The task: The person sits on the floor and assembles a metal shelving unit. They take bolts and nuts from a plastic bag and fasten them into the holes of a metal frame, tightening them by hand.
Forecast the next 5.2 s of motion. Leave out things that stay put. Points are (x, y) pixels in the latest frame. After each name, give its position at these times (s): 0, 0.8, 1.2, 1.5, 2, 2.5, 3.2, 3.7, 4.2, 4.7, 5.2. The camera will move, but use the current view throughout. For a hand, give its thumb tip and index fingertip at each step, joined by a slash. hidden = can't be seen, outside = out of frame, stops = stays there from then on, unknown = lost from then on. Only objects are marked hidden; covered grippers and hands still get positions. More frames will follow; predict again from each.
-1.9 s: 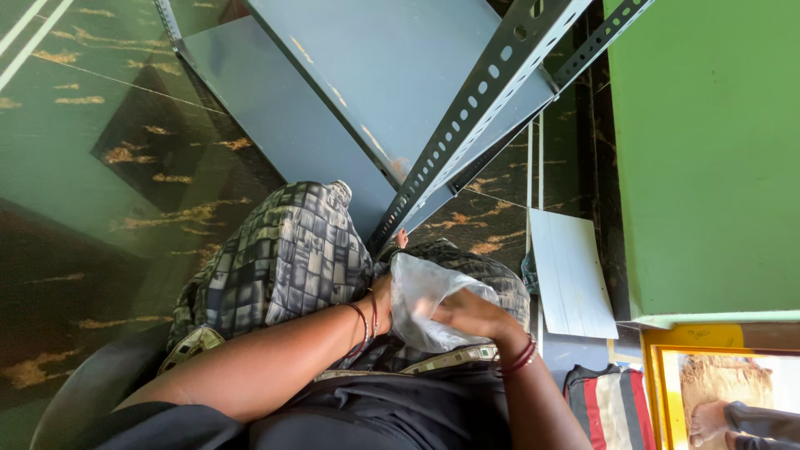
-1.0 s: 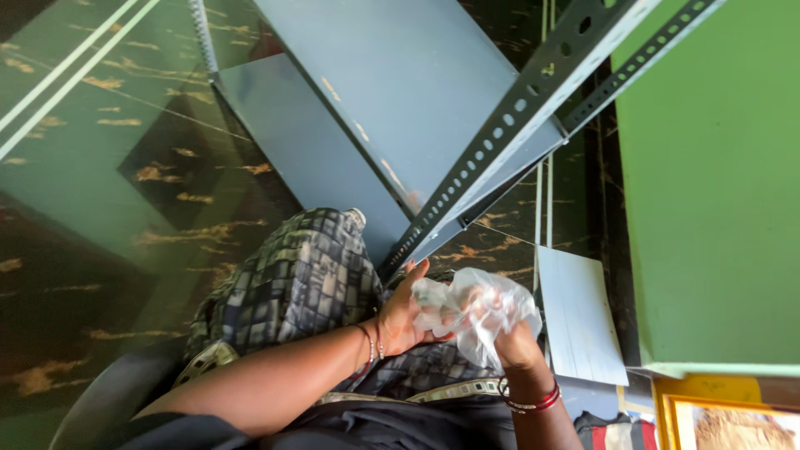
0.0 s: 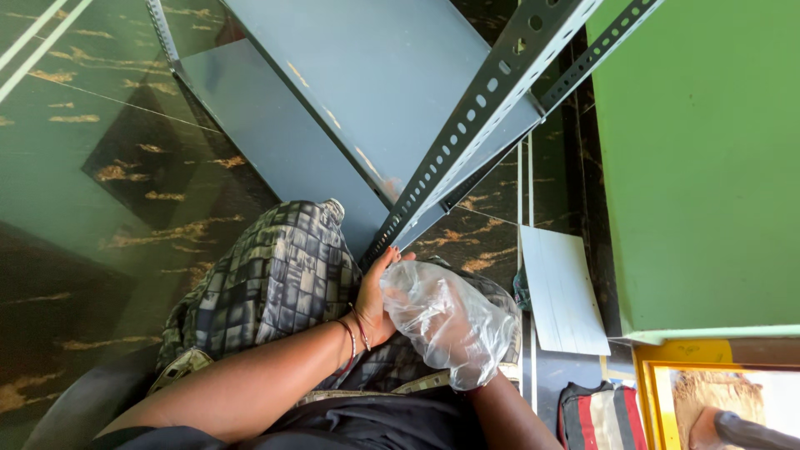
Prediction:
clear plastic bag: (448, 320) (455, 295) (448, 300) (435, 303) (438, 307) (337, 163) (388, 127) (394, 138) (390, 146) (393, 140) (393, 140)
handful of silver nuts and bolts: hidden hidden hidden hidden hidden (442, 296) (435, 286) (416, 215) (398, 151) (404, 140) (404, 140)
left hand: (389, 249)/(405, 259) (440, 292)/(446, 259) (433, 282)/(428, 273) (409, 250)/(408, 242) (424, 279)/(420, 275) (286, 149)/(285, 141) (361, 145)/(298, 120) (406, 187)/(414, 175) (372, 135)/(374, 126) (375, 140)/(378, 128) (376, 145)/(382, 137)
right hand: (415, 306)/(410, 285) (447, 281)/(441, 256) (439, 279)/(429, 268) (430, 283)/(414, 270) (425, 283)/(409, 275) (449, 268)/(441, 275) (451, 265)/(442, 275) (486, 135)/(470, 132) (413, 125)/(405, 127) (433, 122)/(425, 122) (458, 221)/(442, 220)

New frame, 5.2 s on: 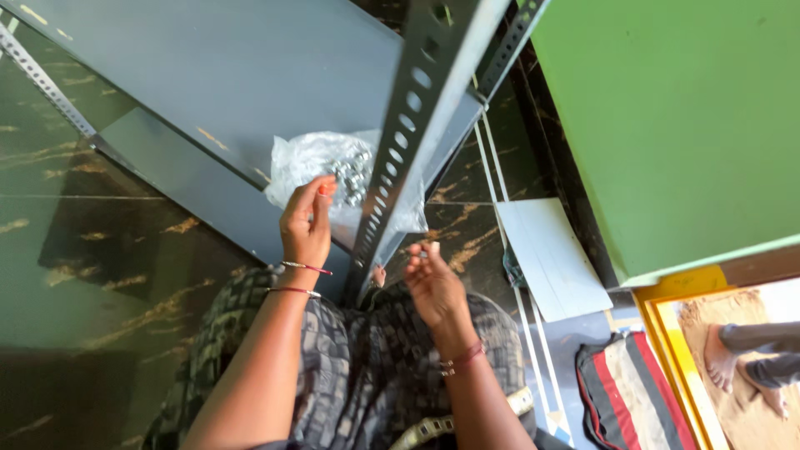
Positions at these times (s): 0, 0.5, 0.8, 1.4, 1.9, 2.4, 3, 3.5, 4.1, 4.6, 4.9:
small silver bolt: (424, 254) (384, 270) (385, 273) (388, 272) (388, 272) (385, 273) stops
left hand: (324, 191)/(327, 179) (374, 274)/(376, 254) (382, 278)/(385, 266) (387, 277)/(381, 271) (384, 279)/(388, 265) (381, 280)/(381, 266) (384, 272)/(376, 277) (386, 278)/(377, 272) (374, 266)/(376, 265) (379, 277)/(373, 276) (372, 278)/(372, 268)
right hand: (438, 241)/(421, 243) (401, 261)/(381, 261) (398, 269)/(384, 269) (398, 275)/(390, 279) (397, 273)/(390, 278) (396, 276)/(389, 280) (389, 278)/(384, 276) (387, 283)/(385, 273) stops

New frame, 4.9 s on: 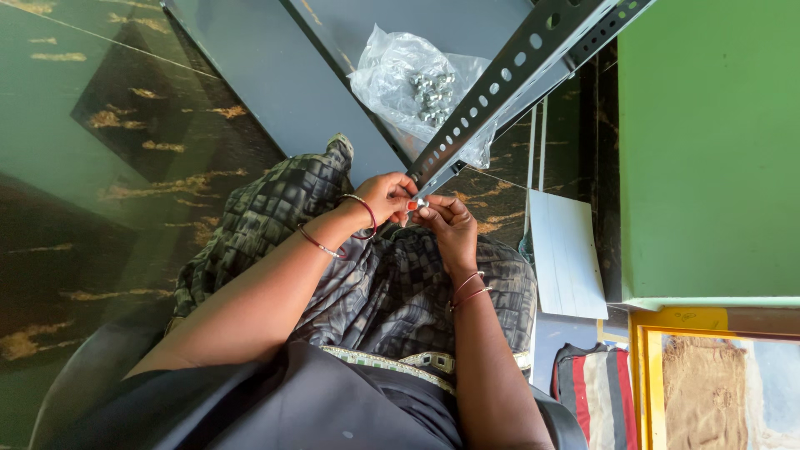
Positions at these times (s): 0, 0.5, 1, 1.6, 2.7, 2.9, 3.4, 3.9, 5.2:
left hand: (412, 202)/(413, 194) (416, 205)/(414, 199) (411, 207)/(419, 196) (419, 199)/(404, 209) (415, 214)/(410, 211) (414, 211)/(409, 214) (411, 211)/(412, 210) (412, 213)/(415, 208) (418, 202)/(410, 219)

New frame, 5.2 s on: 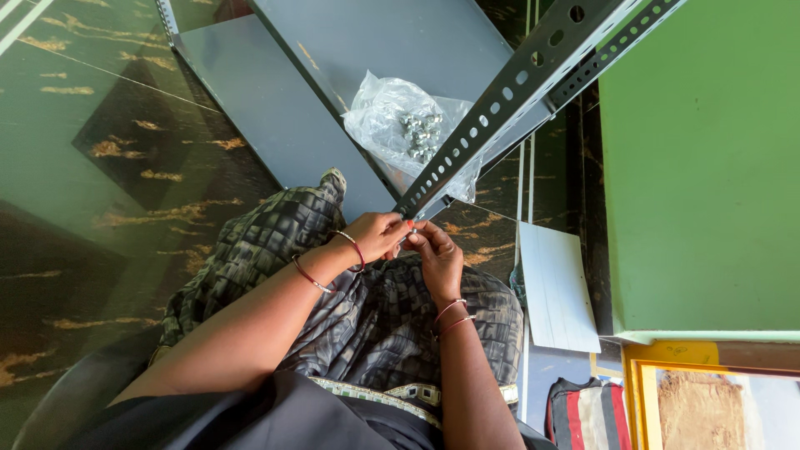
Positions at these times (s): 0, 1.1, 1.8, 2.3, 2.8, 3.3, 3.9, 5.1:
small silver bolt: (414, 230) (416, 220) stops
left hand: (410, 224)/(402, 240) (384, 206)/(390, 203) (384, 210)/(387, 206) (387, 212)/(388, 208) (395, 196)/(397, 194) (393, 196)/(395, 192) (394, 195)/(396, 191) (399, 214)/(395, 212)
right hand: (415, 234)/(414, 224) (418, 225)/(420, 220) (415, 221)/(417, 219) (413, 221)/(416, 219) (415, 220)/(414, 221) (427, 222)/(425, 221) (419, 218)/(422, 215) (417, 220)/(418, 218)

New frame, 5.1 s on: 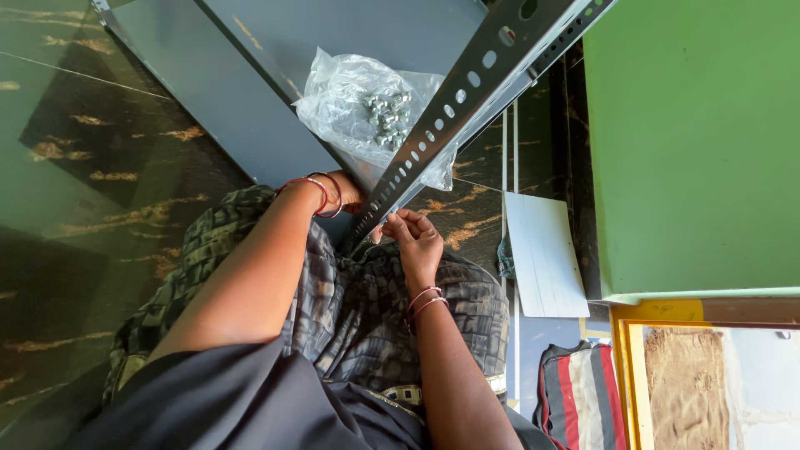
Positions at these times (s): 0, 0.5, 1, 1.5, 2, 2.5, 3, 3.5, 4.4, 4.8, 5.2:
left hand: (375, 209)/(371, 207) (366, 205)/(366, 203) (370, 199)/(370, 195) (355, 195)/(353, 196) (348, 187)/(351, 185) (357, 187)/(359, 184) (365, 196)/(365, 198) (369, 208)/(369, 206) (370, 206)/(371, 197) stops

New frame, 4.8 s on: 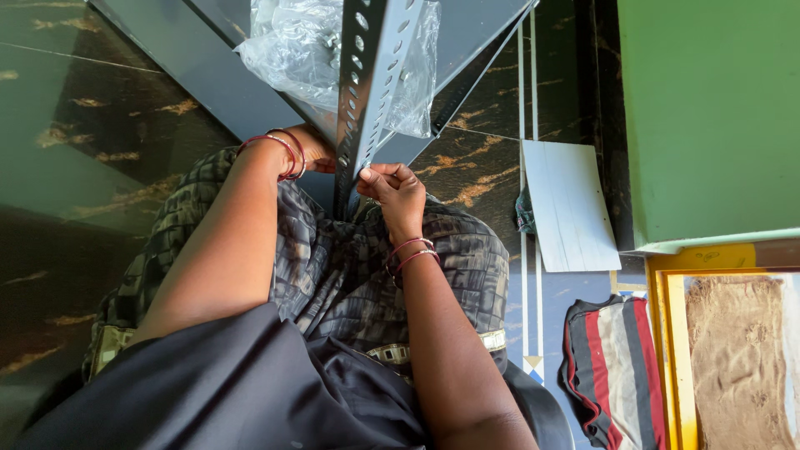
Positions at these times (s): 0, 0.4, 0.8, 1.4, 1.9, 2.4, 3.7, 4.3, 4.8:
left hand: (350, 164)/(354, 153) (348, 163)/(354, 156) (349, 161)/(353, 154) (346, 160)/(352, 150) (346, 161)/(352, 151) (346, 163)/(348, 160) (349, 162)/(356, 155) (340, 157)/(338, 167) (345, 153)/(354, 158)

